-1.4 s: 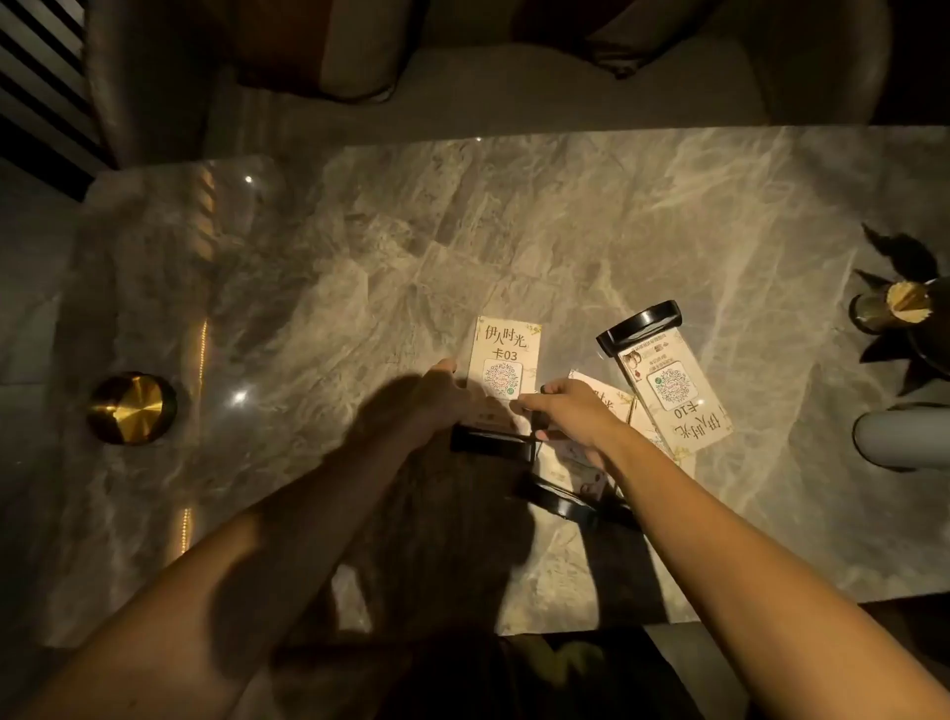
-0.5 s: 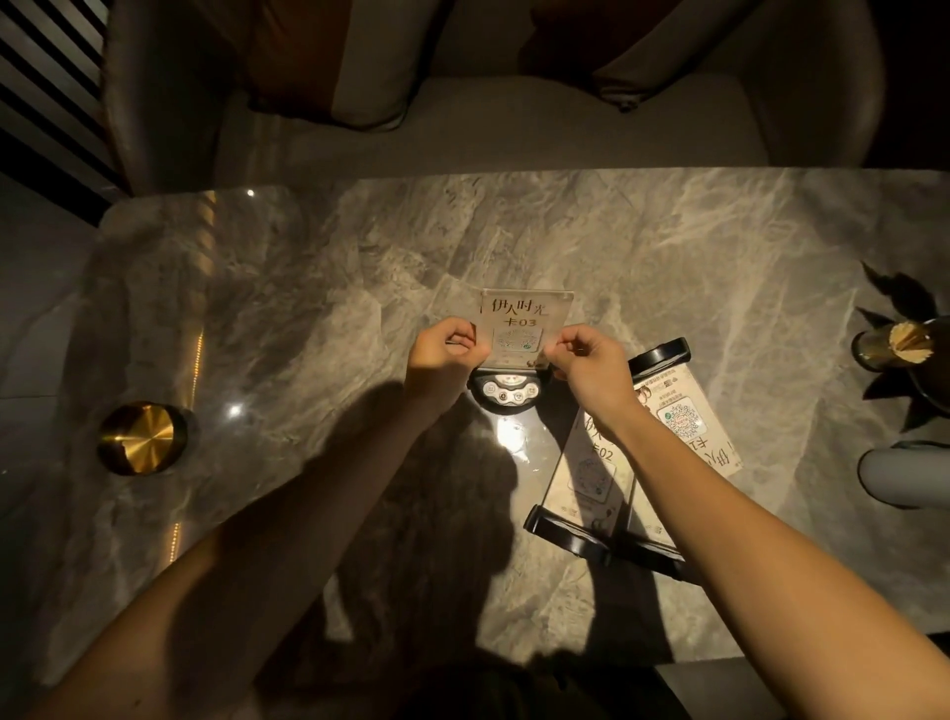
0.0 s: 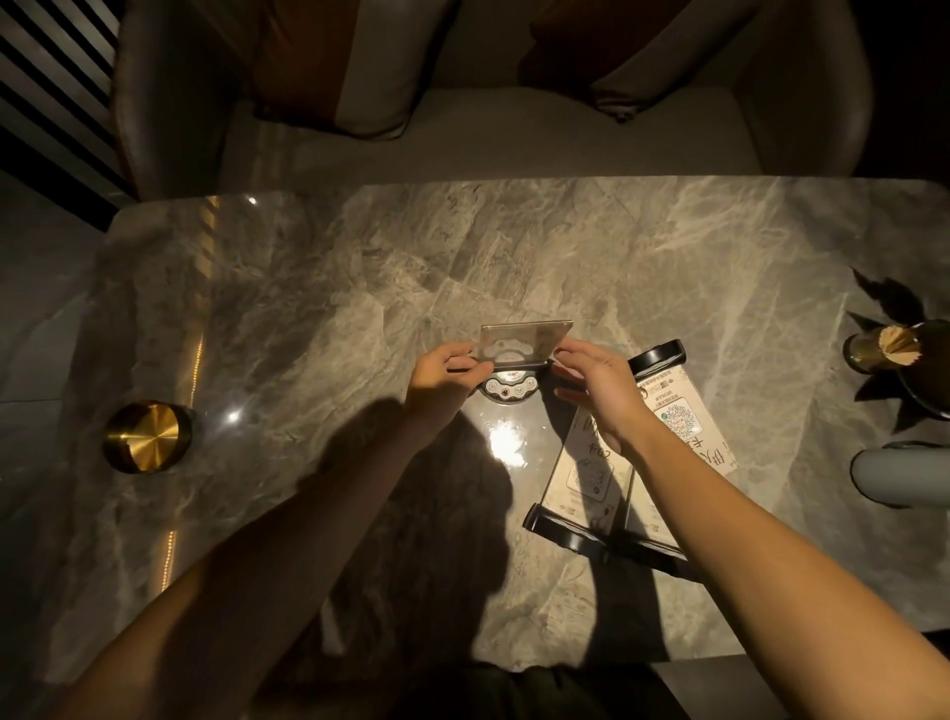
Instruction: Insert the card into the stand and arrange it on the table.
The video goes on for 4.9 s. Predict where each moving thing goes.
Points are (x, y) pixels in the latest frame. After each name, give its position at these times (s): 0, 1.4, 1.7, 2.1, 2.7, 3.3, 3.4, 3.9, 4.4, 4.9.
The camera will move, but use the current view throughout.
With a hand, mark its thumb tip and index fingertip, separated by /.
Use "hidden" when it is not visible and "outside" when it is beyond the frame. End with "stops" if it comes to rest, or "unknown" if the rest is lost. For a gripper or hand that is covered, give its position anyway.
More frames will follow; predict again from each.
acrylic card stand 10 with black base: (681, 414) (688, 410) (716, 376) (729, 331) stops
acrylic card stand 02 with black base: (585, 482) (585, 482) (585, 482) (585, 482) (585, 482) (585, 482) (585, 482) (585, 482) (587, 477) (595, 447)
left hand: (491, 365)/(481, 358) (660, 367)/(650, 355) (653, 364)/(644, 356) (705, 326)/(687, 278) (710, 306)/(713, 301) (740, 330)/(684, 297) (732, 348)/(666, 317) (604, 422)/(573, 431) (584, 469)/(564, 464) (565, 438)/(563, 426)
right hand: (563, 357)/(551, 349) (751, 456)/(728, 460) (789, 408)/(795, 382) (791, 308)/(778, 289) (781, 324)/(778, 305) (765, 353)/(774, 337) (756, 368)/(750, 365) (654, 432)/(637, 457) (629, 457)/(619, 462) (637, 441)/(638, 442)

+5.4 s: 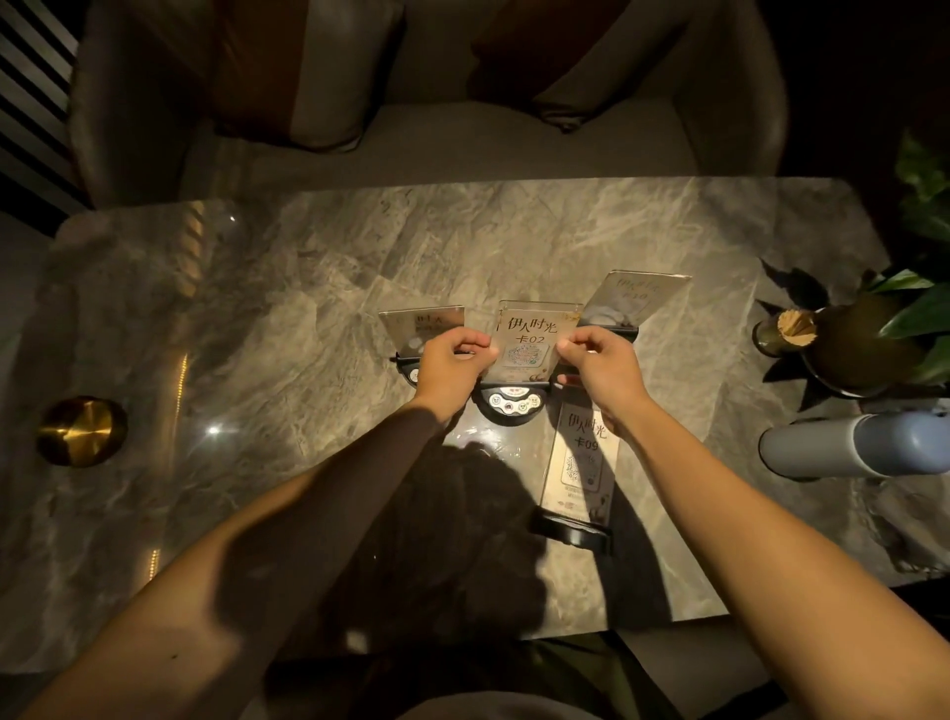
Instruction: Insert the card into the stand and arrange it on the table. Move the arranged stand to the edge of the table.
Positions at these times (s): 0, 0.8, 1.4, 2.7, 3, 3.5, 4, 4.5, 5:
acrylic card stand 10 with black base: (628, 306) (628, 306) (628, 306) (628, 306) (628, 306) (628, 306) (621, 307) (666, 306) (757, 264)
acrylic card stand 09 with black base: (580, 468) (580, 468) (586, 473) (627, 425) (630, 430) (627, 432) (651, 415) (655, 372) (694, 276)
left hand: (494, 353)/(490, 346) (522, 388)/(503, 390) (572, 451)/(560, 471) (597, 413)/(590, 407) (598, 419)/(591, 412) (653, 416)/(645, 376) (642, 391)/(651, 385) (651, 342)/(652, 339) (702, 227)/(693, 218)
right hand: (563, 347)/(560, 348) (575, 378)/(573, 366) (634, 454)/(615, 476) (655, 433)/(650, 425) (656, 440)/(650, 428) (708, 382)/(703, 363) (677, 280)/(669, 255) (719, 269)/(710, 266) (831, 212)/(809, 196)

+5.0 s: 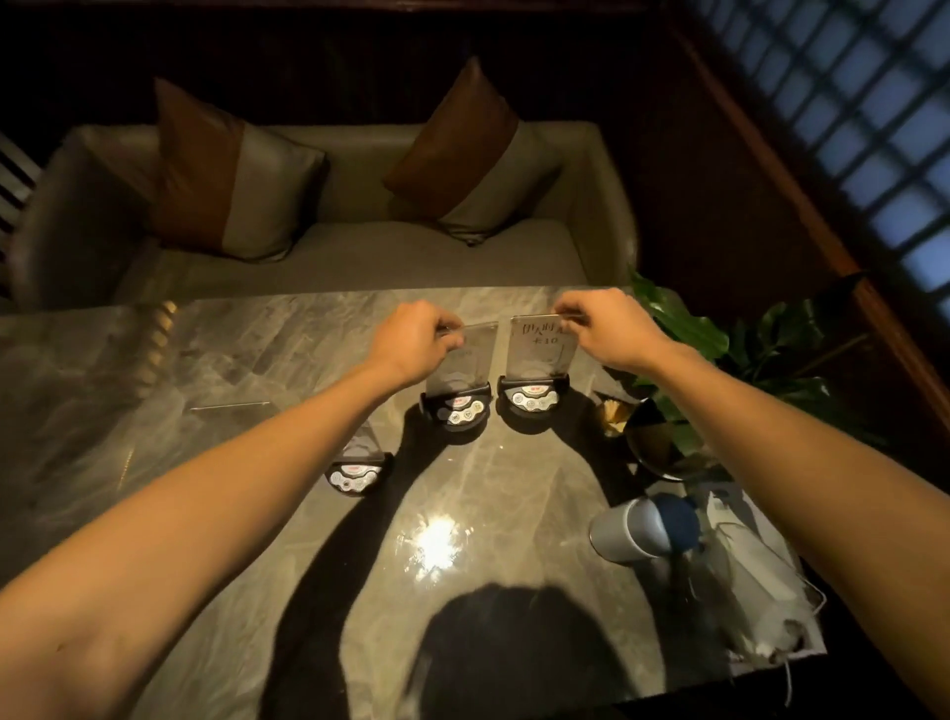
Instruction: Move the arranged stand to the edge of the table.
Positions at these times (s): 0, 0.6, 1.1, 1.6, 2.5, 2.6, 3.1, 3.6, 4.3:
acrylic card stand 10 with black base: (537, 362) (624, 269) (672, 254) (682, 266) stops
acrylic card stand 09 with black base: (460, 374) (555, 277) (609, 260) (630, 262) stops
left hand: (461, 335)/(461, 327) (561, 241)/(559, 235) (612, 233)/(610, 228) (635, 236)/(634, 234) (635, 235)/(634, 231) (635, 235)/(636, 231) (639, 232)/(637, 230) (639, 236)/(639, 234) (626, 237)/(636, 233)
right hand: (563, 323)/(551, 310) (655, 229)/(643, 221) (704, 219)/(692, 219) (711, 235)/(700, 234) (712, 233)/(701, 233) (712, 232)/(700, 233) (714, 232)/(702, 231) (715, 231)/(701, 230) (712, 239)/(700, 230)

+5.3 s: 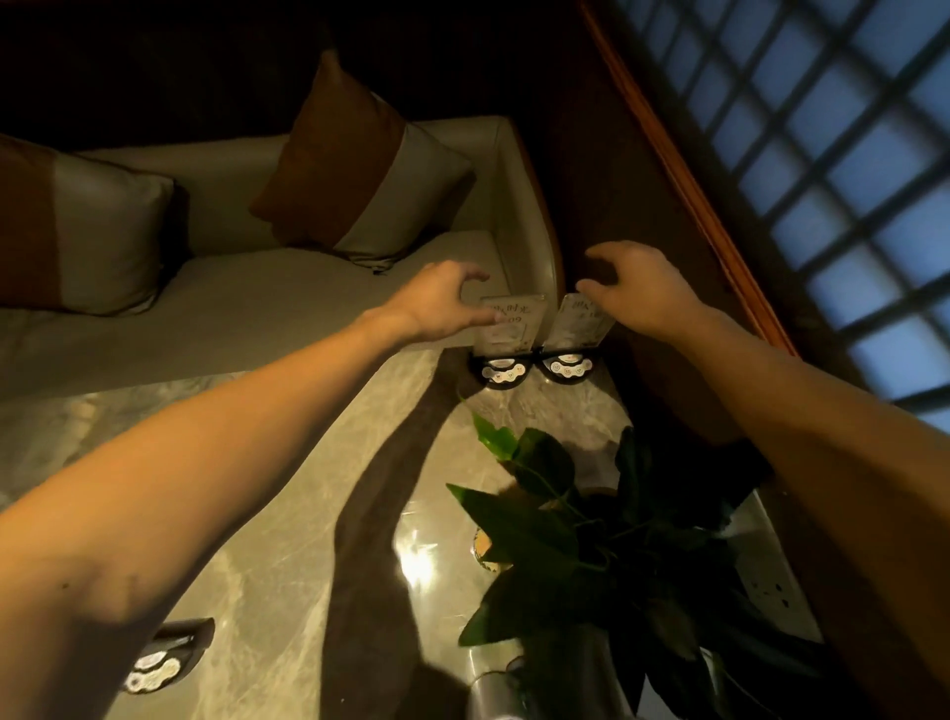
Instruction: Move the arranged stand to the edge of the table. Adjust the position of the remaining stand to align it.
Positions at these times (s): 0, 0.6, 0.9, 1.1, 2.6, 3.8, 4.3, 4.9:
acrylic card stand 02 with black base: (163, 656) (163, 656) (163, 656) (163, 656) (408, 348) (430, 345) stops
left hand: (502, 316)/(484, 273) (136, 463)/(131, 399) outside outside/(1, 608) (372, 319)/(375, 311) (404, 321)/(405, 317) (406, 318)/(405, 318) (403, 332)/(403, 313)
right hand: (578, 281)/(584, 249) (215, 418)/(255, 345) (66, 621)/(111, 529) (32, 694)/(83, 599) (422, 308)/(419, 299) (450, 305)/(449, 300) (452, 302)/(449, 293) (454, 308)/(451, 281)

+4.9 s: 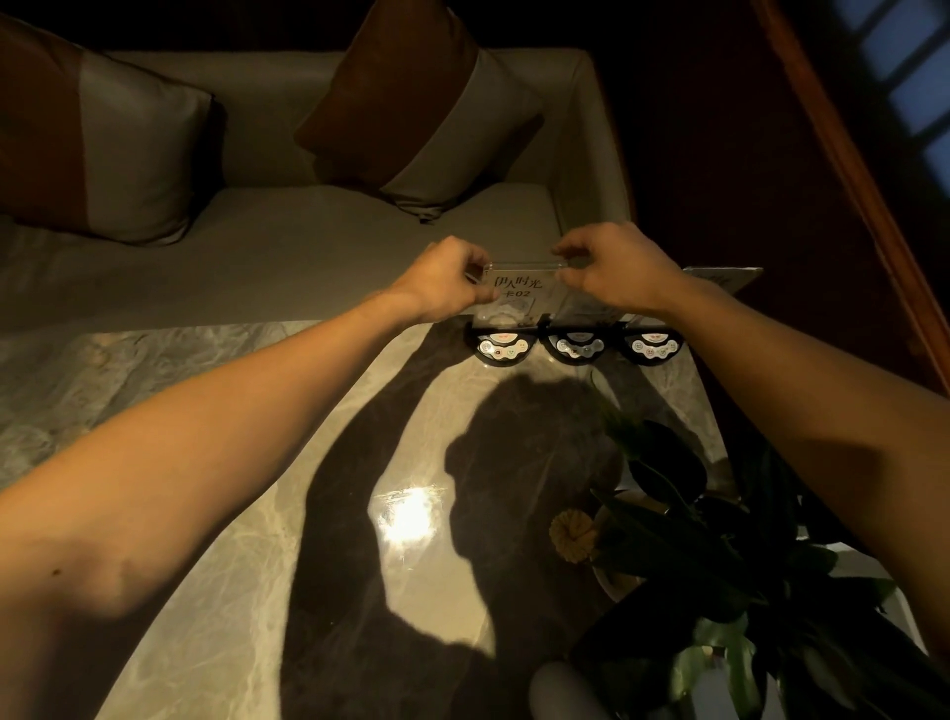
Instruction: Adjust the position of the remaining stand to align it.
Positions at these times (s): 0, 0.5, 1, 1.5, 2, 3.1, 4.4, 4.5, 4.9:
acrylic card stand 03 with black base: (65, 596) (65, 596) (65, 596) (65, 596) (49, 592) (364, 313) (423, 312) stops
left hand: (497, 297)/(494, 274) (448, 264)/(440, 214) (133, 462)/(122, 361) outside outside (319, 285)/(324, 285) (391, 293)/(390, 288) stops
right hand: (560, 274)/(555, 242) (605, 134)/(598, 120) (197, 420)/(233, 303) outside/(19, 525) (19, 610)/(21, 608) (388, 270)/(381, 261) (449, 271)/(445, 264) stops

